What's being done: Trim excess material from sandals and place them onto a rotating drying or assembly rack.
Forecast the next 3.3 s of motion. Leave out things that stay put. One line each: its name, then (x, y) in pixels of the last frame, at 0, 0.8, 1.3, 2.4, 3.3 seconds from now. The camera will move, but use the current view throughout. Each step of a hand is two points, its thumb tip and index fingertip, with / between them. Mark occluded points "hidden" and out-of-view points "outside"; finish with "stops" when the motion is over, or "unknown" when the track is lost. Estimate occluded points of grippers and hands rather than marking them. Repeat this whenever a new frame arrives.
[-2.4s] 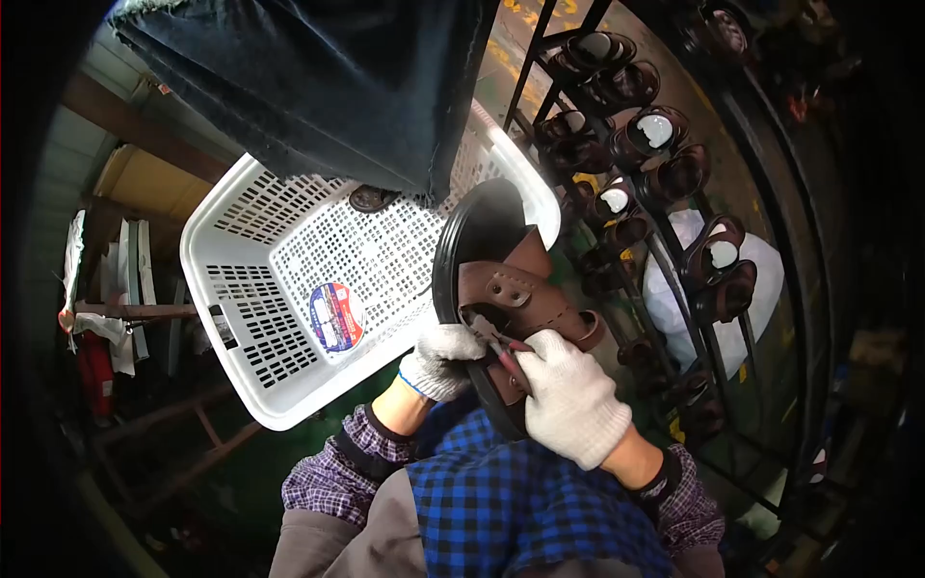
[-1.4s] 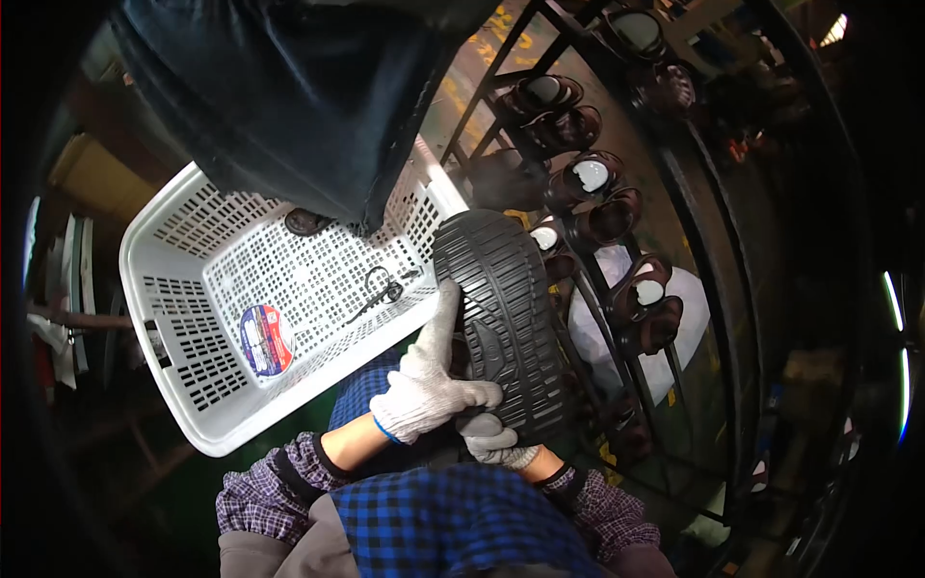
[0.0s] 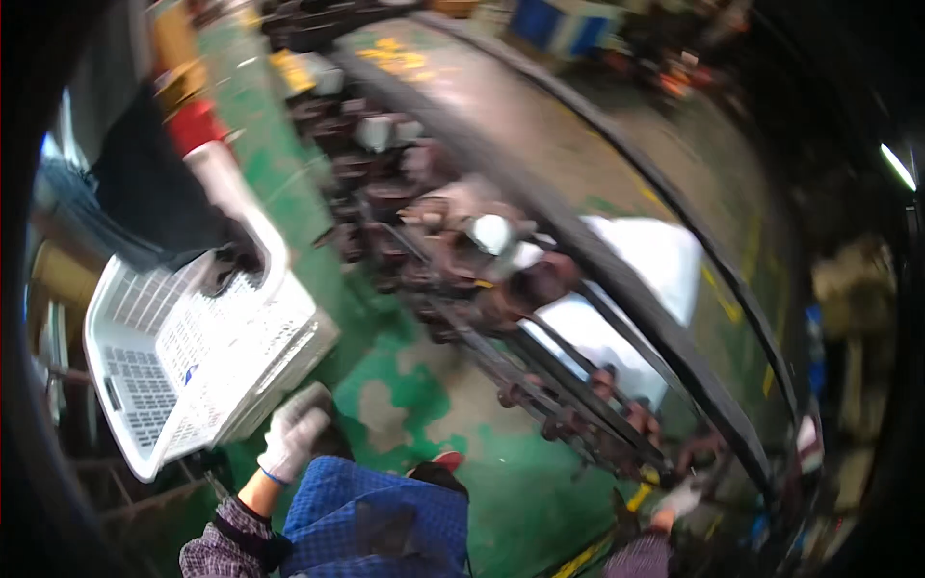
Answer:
red-handled cutting pliers: hidden (288, 316) (277, 297) (155, 383) (148, 404)
brown leather sandal: hidden (271, 270) (232, 329) (138, 410) (152, 430)
left hand: (323, 420)/(324, 400) (267, 274)/(258, 277) (210, 370)/(216, 348) (109, 417)/(169, 375) (142, 413)/(172, 395)
right hand: (688, 474)/(690, 470) (290, 326)/(285, 312) (273, 309)/(273, 300) (163, 392)/(155, 368) (157, 415)/(157, 407)

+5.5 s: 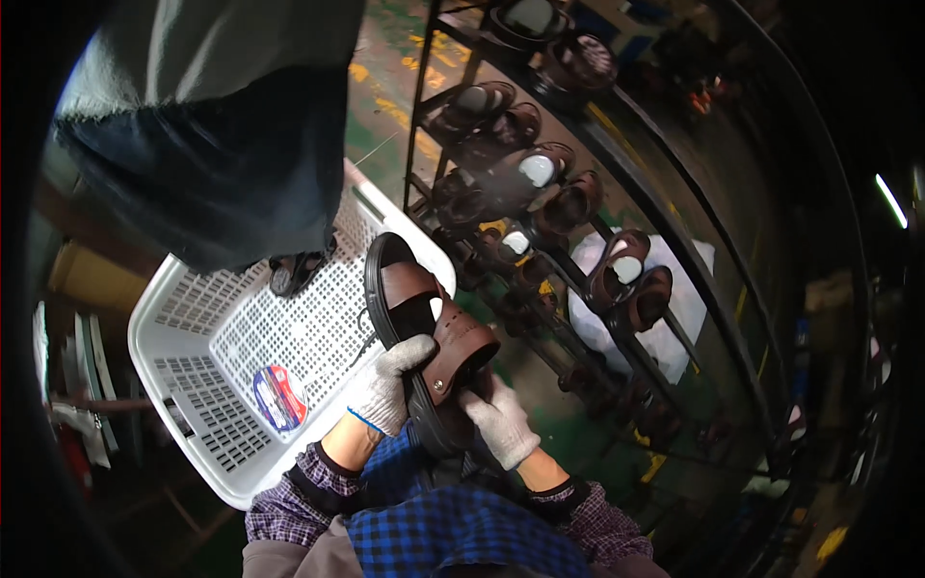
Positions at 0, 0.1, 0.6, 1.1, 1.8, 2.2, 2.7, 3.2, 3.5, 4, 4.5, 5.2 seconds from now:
red-handled cutting pliers: hidden (538, 357) (521, 437) (527, 393) (534, 322) (463, 298) (460, 276) (430, 367) (450, 382) (382, 467) (343, 379) (340, 375)
brown leather sandal: (431, 344) (448, 357) (484, 413) (610, 445) hidden hidden hidden hidden hidden hidden hidden hidden
brown leather sandal: (298, 270) (298, 270) (298, 270) (298, 270) (298, 270) (298, 274) (300, 334) (322, 409) (334, 408) (289, 408) (292, 424) (297, 414)
left hand: (426, 346)/(438, 325) (442, 354)/(458, 340) (487, 397)/(497, 398) (533, 465)/(527, 464) (336, 392)/(317, 366) (303, 288)/(294, 295) (264, 372)/(266, 361) (221, 385)/(262, 359) (313, 443)/(388, 373) (292, 427)/(351, 377) (300, 406)/(338, 377) (294, 441)/(324, 398)
right hand: (461, 392)/(465, 365) (496, 382)/(511, 344) (502, 452)/(491, 441) (602, 460)/(599, 456) (500, 336)/(505, 318) (458, 305)/(459, 289) (436, 296)/(447, 275) (418, 419)/(418, 383) (438, 433)/(430, 396) (406, 480)/(388, 473) (384, 394)/(373, 373) (377, 403)/(380, 390)

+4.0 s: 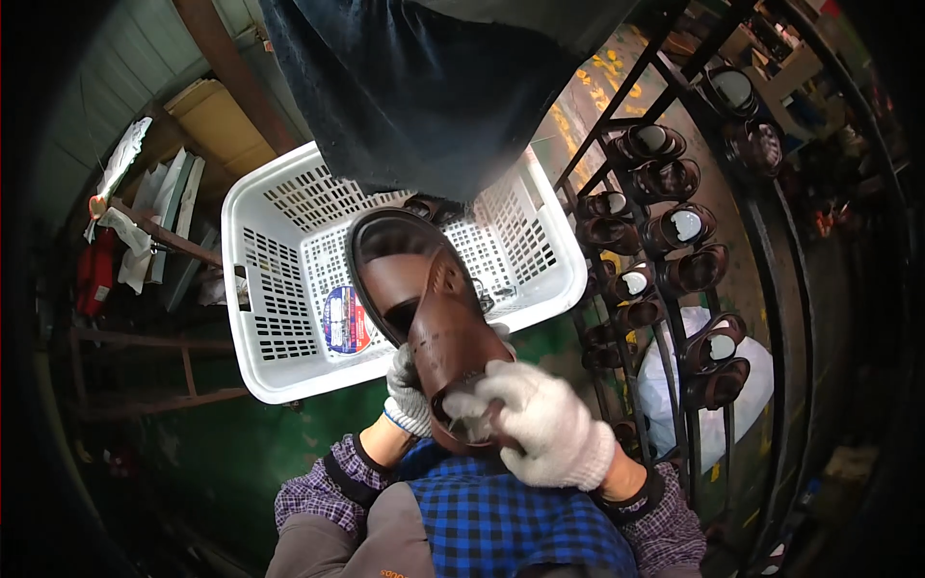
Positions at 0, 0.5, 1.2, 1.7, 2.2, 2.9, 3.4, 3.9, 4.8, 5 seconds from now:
red-handled cutting pliers: (488, 419) (499, 322) (482, 319) (569, 318) hidden hidden hidden (660, 567) (550, 314) (541, 304)
brown leather sandal: (431, 325) (411, 341) (416, 334) (472, 311) (569, 302) (671, 475) (678, 566) hidden hidden hidden
brown leather sandal: hidden hidden hidden hidden hidden hidden hidden hidden (418, 215) (430, 232)
left hand: (410, 346)/(481, 327) (420, 330)/(472, 321) (395, 360)/(432, 336) (435, 294)/(483, 295) (570, 338)/(558, 295) (625, 515)/(640, 451) (614, 502)/(606, 470) (460, 416)/(446, 386) (440, 206)/(425, 218) (425, 234)/(425, 230)
right hand: (503, 440)/(495, 427) (531, 352)/(532, 328) (505, 360)/(514, 349) (540, 356)/(547, 293) (567, 378)/(545, 362) (618, 500)/(604, 488) (655, 573)/(657, 572) (659, 571)/(665, 567) (550, 321)/(555, 299) (534, 309)/(537, 295)

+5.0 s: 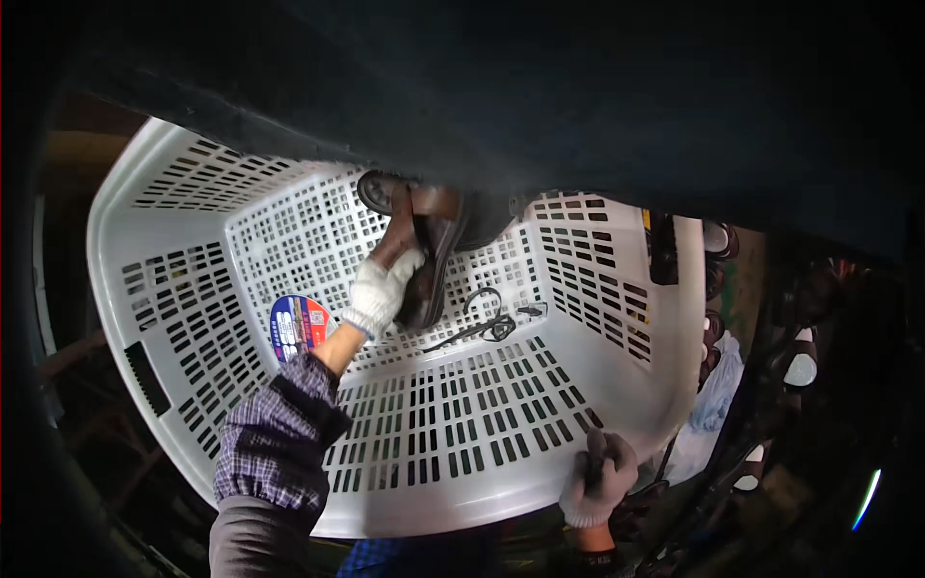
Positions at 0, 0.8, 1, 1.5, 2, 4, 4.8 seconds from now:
red-handled cutting pliers: (594, 460) (692, 557) outside outside outside hidden (590, 572)
brown leather sandal: (423, 249) outside outside outside outside outside (601, 575)
left hand: (413, 257)/(414, 241) outside outside outside outside outside outside/(625, 571)
right hand: (580, 458)/(592, 444) outside/(648, 546) outside outside outside outside outside/(574, 560)

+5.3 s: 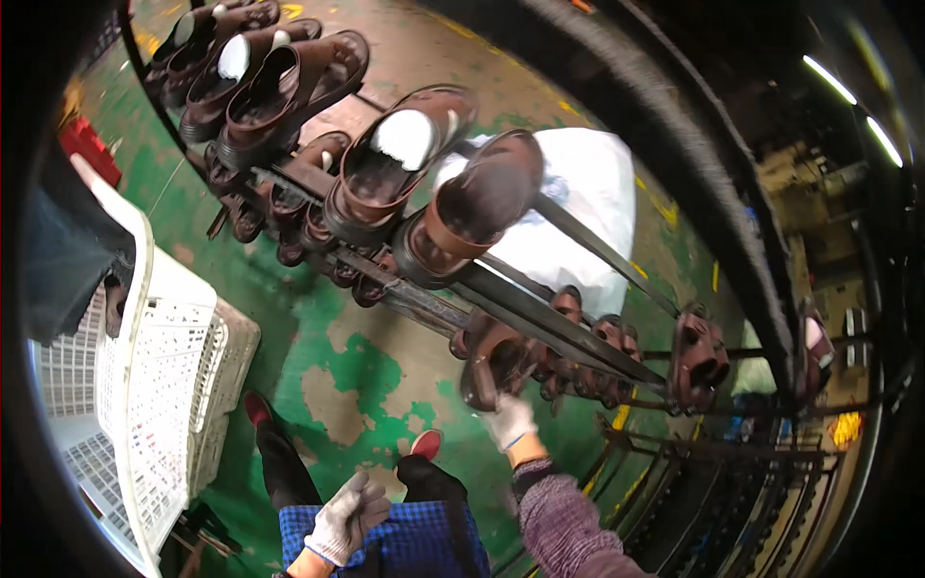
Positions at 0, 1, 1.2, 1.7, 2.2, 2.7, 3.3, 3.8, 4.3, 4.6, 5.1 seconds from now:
red-handled cutting pliers: (191, 401) (141, 314) (128, 322) (98, 343) hidden hidden hidden hidden hidden hidden hidden
brown leather sandal: (135, 284) (139, 290) (116, 308) hidden hidden hidden hidden hidden hidden hidden (70, 425)
left hand: (351, 490)/(365, 476) (154, 299)/(147, 307) (159, 309)/(170, 305) (83, 453)/(80, 414) unknown
right hand: (482, 411)/(486, 402) (142, 317)/(140, 308) (149, 308)/(145, 301) (88, 399)/(114, 375) unknown

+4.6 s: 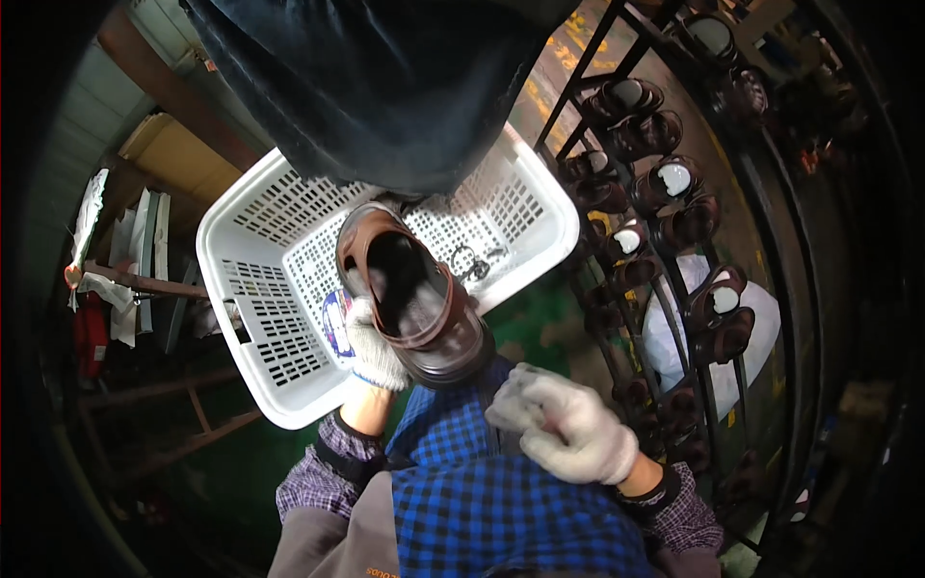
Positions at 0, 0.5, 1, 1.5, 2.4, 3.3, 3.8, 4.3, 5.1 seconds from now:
red-handled cutting pliers: hidden hidden hidden hidden hidden (512, 234) (558, 299) (595, 307) (655, 319)
brown leather sandal: (412, 296) (551, 347) (717, 444) (732, 427) hidden hidden hidden hidden hidden
brown leather sandal: hidden hidden hidden hidden (438, 248) (290, 273) (445, 297) (546, 284) (522, 296)
left hand: (380, 314)/(407, 266) (544, 362)/(548, 363) (605, 435)/(600, 424) (500, 391)/(489, 367) (422, 237)/(417, 243) (321, 345)/(320, 341) (385, 309)/(410, 296) (527, 380)/(481, 271) (483, 279)/(527, 278)
right hand: (526, 421)/(517, 398) (564, 409)/(546, 386) (696, 470)/(701, 462) (712, 450)/(717, 445) (528, 279)/(527, 272) (467, 289)/(479, 243) (511, 362)/(521, 309) (549, 369)/(528, 378) (593, 350)/(608, 285)

